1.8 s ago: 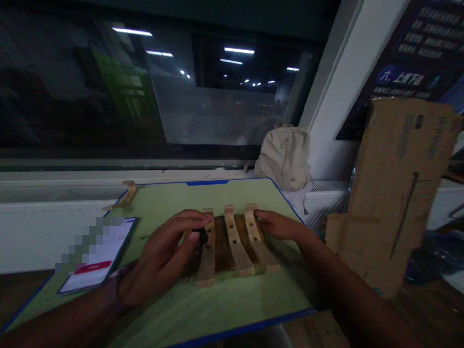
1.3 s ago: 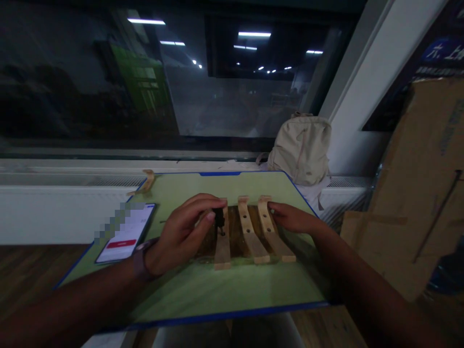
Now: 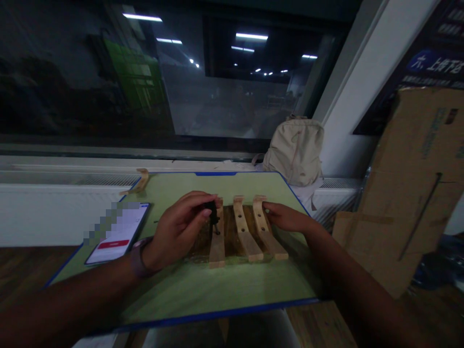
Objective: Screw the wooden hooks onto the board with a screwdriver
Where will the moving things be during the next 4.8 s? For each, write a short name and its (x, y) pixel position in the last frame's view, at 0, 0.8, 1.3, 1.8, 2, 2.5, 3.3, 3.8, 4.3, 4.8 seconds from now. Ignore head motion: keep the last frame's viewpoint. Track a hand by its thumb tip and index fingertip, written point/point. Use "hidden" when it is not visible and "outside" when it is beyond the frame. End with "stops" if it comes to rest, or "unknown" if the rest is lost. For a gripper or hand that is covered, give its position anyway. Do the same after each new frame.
left hand: (210, 210)/(219, 199) (213, 215)/(215, 208) (214, 216)/(216, 209) (212, 212)/(218, 207) (207, 210)/(222, 198) (206, 211)/(222, 201) (210, 211)/(217, 200) (208, 209)/(217, 198) (207, 210)/(219, 200) (207, 206)/(216, 194)

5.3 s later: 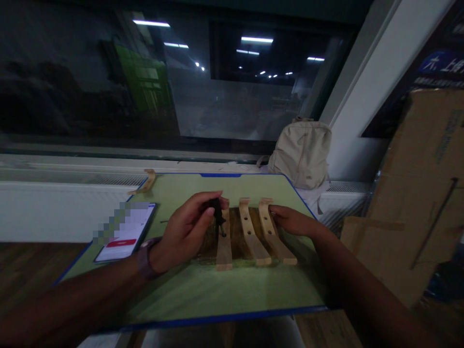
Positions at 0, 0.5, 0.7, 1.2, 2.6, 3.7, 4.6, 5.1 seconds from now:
small black screwdriver: (218, 214) (217, 215) (215, 217) (216, 225) (218, 217) stops
left hand: (213, 210)/(224, 192) (213, 212)/(227, 195) (221, 218)/(227, 203) (225, 234)/(228, 215) (210, 211)/(224, 201) (214, 215)/(219, 207) (214, 218)/(229, 207) (214, 218)/(226, 204)

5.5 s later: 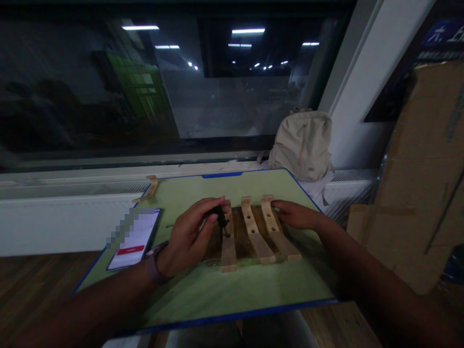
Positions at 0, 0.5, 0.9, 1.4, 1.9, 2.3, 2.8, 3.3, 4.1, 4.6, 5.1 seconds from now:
left hand: (215, 218)/(226, 199) (213, 219)/(224, 199) (216, 221)/(223, 207) (216, 220)/(225, 200) (216, 217)/(228, 206) (218, 221)/(225, 211) (217, 222)/(230, 210) (217, 208)/(223, 199) (214, 218)/(227, 203) (214, 221)/(218, 196) (215, 221)/(221, 202)

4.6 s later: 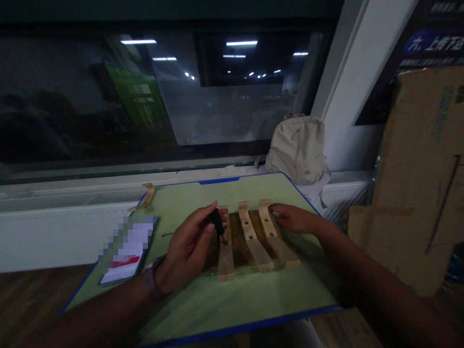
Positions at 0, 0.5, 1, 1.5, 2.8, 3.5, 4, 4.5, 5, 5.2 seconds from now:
small black screwdriver: (218, 223) (216, 227) (213, 230) (211, 232) (225, 225) (226, 217) (226, 211) (220, 224) stops
left hand: (210, 228)/(213, 202) (211, 228)/(217, 208) (217, 232)/(216, 221) (215, 231)/(215, 222) (229, 214)/(235, 213) (232, 214)/(241, 203) (225, 206)/(235, 194) (215, 220)/(225, 209) (217, 228)/(225, 208) (218, 227)/(228, 212)

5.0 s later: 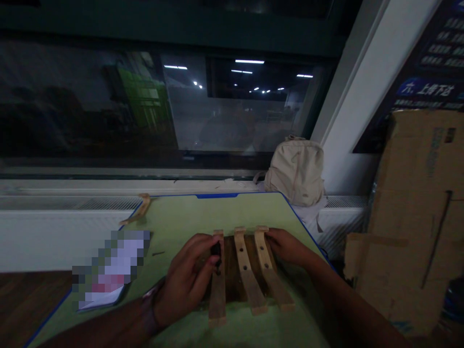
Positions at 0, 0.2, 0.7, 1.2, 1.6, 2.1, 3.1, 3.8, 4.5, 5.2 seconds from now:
left hand: (211, 258)/(221, 241) (212, 259)/(224, 245) (218, 251)/(227, 242) (221, 255)/(226, 249) (217, 260)/(235, 250) (217, 256)/(234, 246) (216, 257)/(233, 253) (215, 257)/(234, 244) (221, 261)/(236, 250) (216, 253)/(227, 238)

